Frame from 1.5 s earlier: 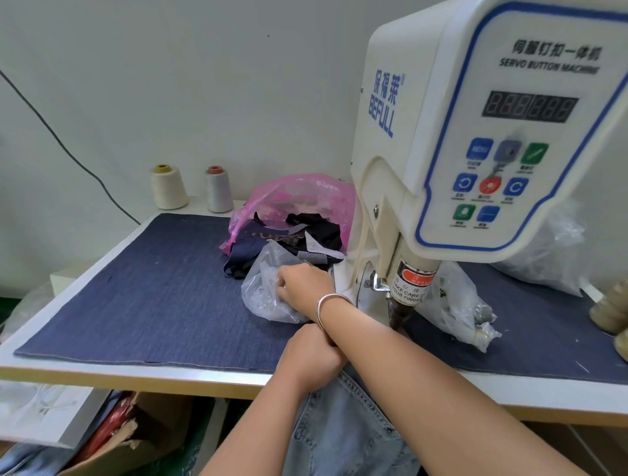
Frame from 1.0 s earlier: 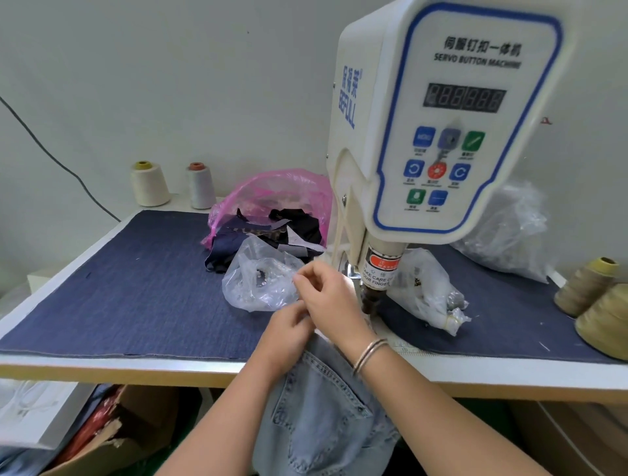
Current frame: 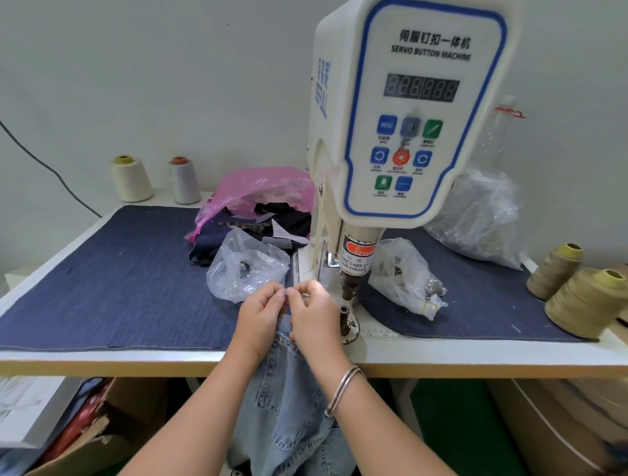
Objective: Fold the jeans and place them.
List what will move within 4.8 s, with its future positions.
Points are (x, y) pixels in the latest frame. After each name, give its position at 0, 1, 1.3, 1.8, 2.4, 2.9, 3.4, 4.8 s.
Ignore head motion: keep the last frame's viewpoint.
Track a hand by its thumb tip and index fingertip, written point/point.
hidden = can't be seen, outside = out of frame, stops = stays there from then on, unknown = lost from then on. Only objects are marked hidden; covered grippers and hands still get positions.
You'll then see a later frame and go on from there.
light blue denim jeans: (292, 407) (301, 401) (301, 400) (312, 397) (335, 390) (337, 376) (340, 380) (315, 392)
left hand: (280, 292)/(285, 308) (283, 296)/(285, 311) (285, 297)/(285, 311) (318, 275)/(318, 295) (328, 325)/(306, 343) (329, 297)/(328, 300) (326, 302)/(326, 302) (312, 316)/(295, 327)
right hand: (291, 286)/(289, 295) (344, 308)/(343, 306) (342, 306)/(341, 309) (325, 358)/(323, 335) (364, 295)/(368, 308) (366, 282)/(362, 286) (374, 280)/(370, 285) (347, 329)/(348, 313)

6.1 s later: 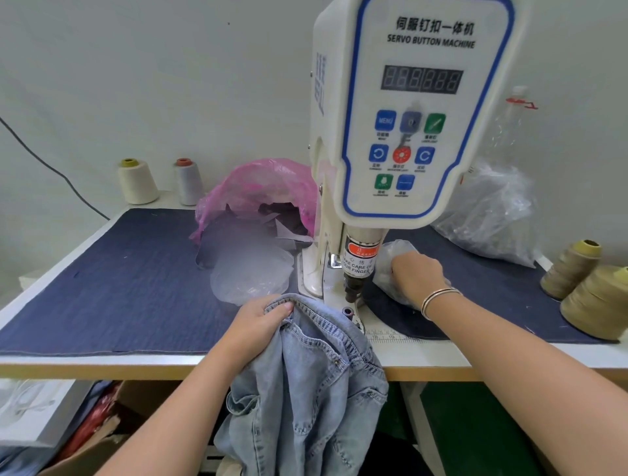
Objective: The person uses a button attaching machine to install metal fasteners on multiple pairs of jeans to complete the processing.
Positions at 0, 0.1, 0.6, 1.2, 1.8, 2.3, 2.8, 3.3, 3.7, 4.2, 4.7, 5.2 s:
light blue denim jeans: (304, 388) (304, 390) (301, 390) (301, 393) (301, 393) (299, 394) (289, 411) (285, 401) (288, 408) (300, 394) (299, 396) (293, 397)
left hand: (287, 303)/(292, 317) (286, 304)/(295, 316) (286, 303)/(297, 314) (286, 304)/(295, 314) (285, 305)/(293, 316) (286, 303)/(293, 315) (280, 339)/(285, 340) (284, 316)/(274, 325) (293, 315)/(284, 330) (291, 309)/(287, 324) (292, 309)/(288, 325) (295, 308)/(310, 315)
right hand: (404, 287)/(413, 285) (402, 274)/(402, 274) (406, 265)/(405, 274) (349, 306)/(352, 317) (352, 305)/(345, 309) (357, 303)/(347, 305) (253, 295)/(240, 293) (256, 265)/(254, 263) (253, 263)/(257, 269) (350, 325)/(345, 327) (346, 307)/(348, 312) (319, 372)/(312, 349)

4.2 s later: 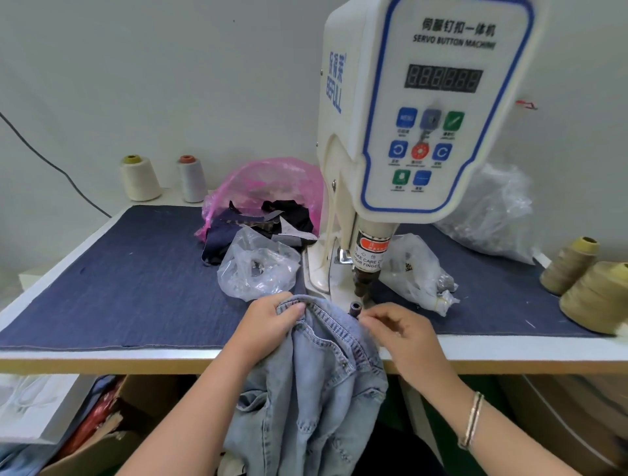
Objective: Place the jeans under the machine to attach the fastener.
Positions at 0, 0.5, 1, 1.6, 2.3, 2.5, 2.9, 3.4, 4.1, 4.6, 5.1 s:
light blue denim jeans: (309, 388) (308, 389) (305, 390) (311, 396) (340, 392) (340, 390) (338, 391) (337, 393) (306, 400) stops
left hand: (299, 305)/(296, 319) (300, 304)/(297, 321) (306, 302)/(319, 310) (320, 302)/(336, 310) (341, 327)/(334, 323) (335, 312)/(329, 322) (333, 317)/(331, 322) (334, 317)/(331, 322) (281, 293)/(274, 315) stops
right hand: (359, 319)/(356, 322) (355, 302)/(358, 307) (331, 365)/(323, 343) (339, 369)/(351, 372) (363, 299)/(363, 305) (361, 297)/(360, 300) (369, 303)/(379, 299) (370, 304)/(380, 303) (416, 268)/(405, 274) (406, 282)/(418, 274) (412, 272)/(411, 274)

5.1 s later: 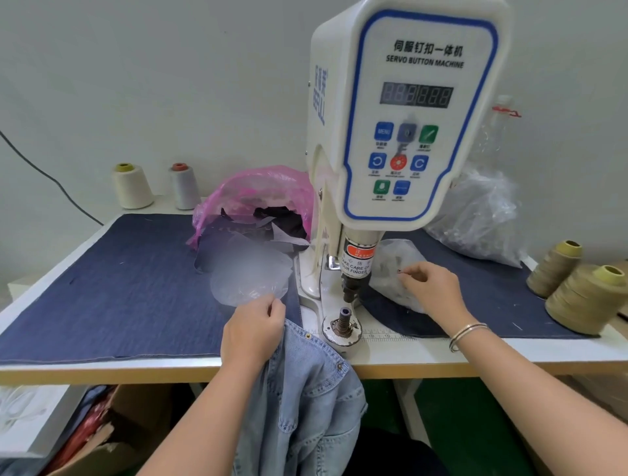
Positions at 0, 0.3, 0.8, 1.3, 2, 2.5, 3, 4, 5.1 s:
light blue denim jeans: (299, 404) (299, 403) (299, 404) (298, 404) (300, 408) (301, 391) (298, 396) (300, 395) (302, 391)
right hand: (402, 277)/(400, 279) (364, 311)/(364, 312) (348, 307)/(348, 314) (352, 305)/(346, 306) (266, 268)/(254, 272) (256, 273)/(253, 274) (252, 271)/(249, 275) (254, 264)/(255, 263) (307, 332)/(308, 335)

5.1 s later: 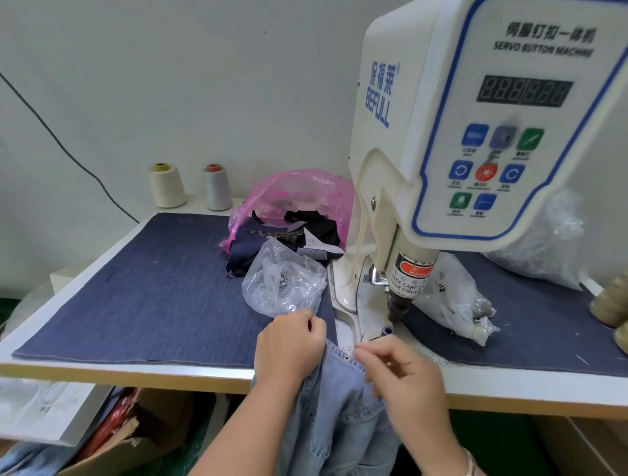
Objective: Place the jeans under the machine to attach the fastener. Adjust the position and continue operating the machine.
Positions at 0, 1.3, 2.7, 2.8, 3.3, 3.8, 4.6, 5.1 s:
light blue denim jeans: (336, 414) (336, 421) (397, 455) (389, 449) (395, 456) (420, 465) (414, 445) (398, 468)
left hand: (309, 317)/(302, 335) (307, 315)/(301, 334) (383, 346)/(397, 360) (391, 320)/(385, 345) (368, 325)/(385, 340) (364, 355)/(367, 357) (360, 316)/(371, 327) (426, 348)/(403, 355)
right hand: (349, 355)/(350, 357) (397, 343)/(388, 323) (437, 332)/(429, 313) (429, 338)/(432, 307) (390, 388)/(393, 394) (435, 366)/(452, 375) (478, 390)/(484, 387) (409, 385)/(394, 382)

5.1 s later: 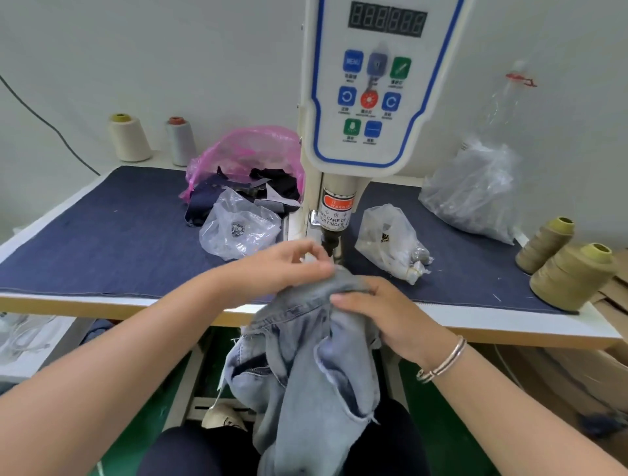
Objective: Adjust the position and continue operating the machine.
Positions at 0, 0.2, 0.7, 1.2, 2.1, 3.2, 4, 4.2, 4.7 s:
light blue denim jeans: (309, 363) (321, 363) (314, 350) (313, 345) (314, 342) (314, 335) (312, 335) (307, 340) (298, 339)
left hand: (340, 270)/(326, 279) (304, 294)/(310, 299) (305, 251)/(303, 262) (308, 262)/(310, 259) (306, 259)/(313, 257) (302, 259)/(313, 256) (298, 259)/(311, 256) (302, 266)/(312, 268) (286, 260)/(295, 267)
right hand: (327, 302)/(316, 301) (343, 285)/(329, 290) (337, 253)/(327, 264) (338, 253)/(328, 263) (341, 249)/(327, 257) (343, 249)/(327, 260) (343, 248)/(328, 258) (334, 267)/(319, 281) (387, 237)/(384, 242)

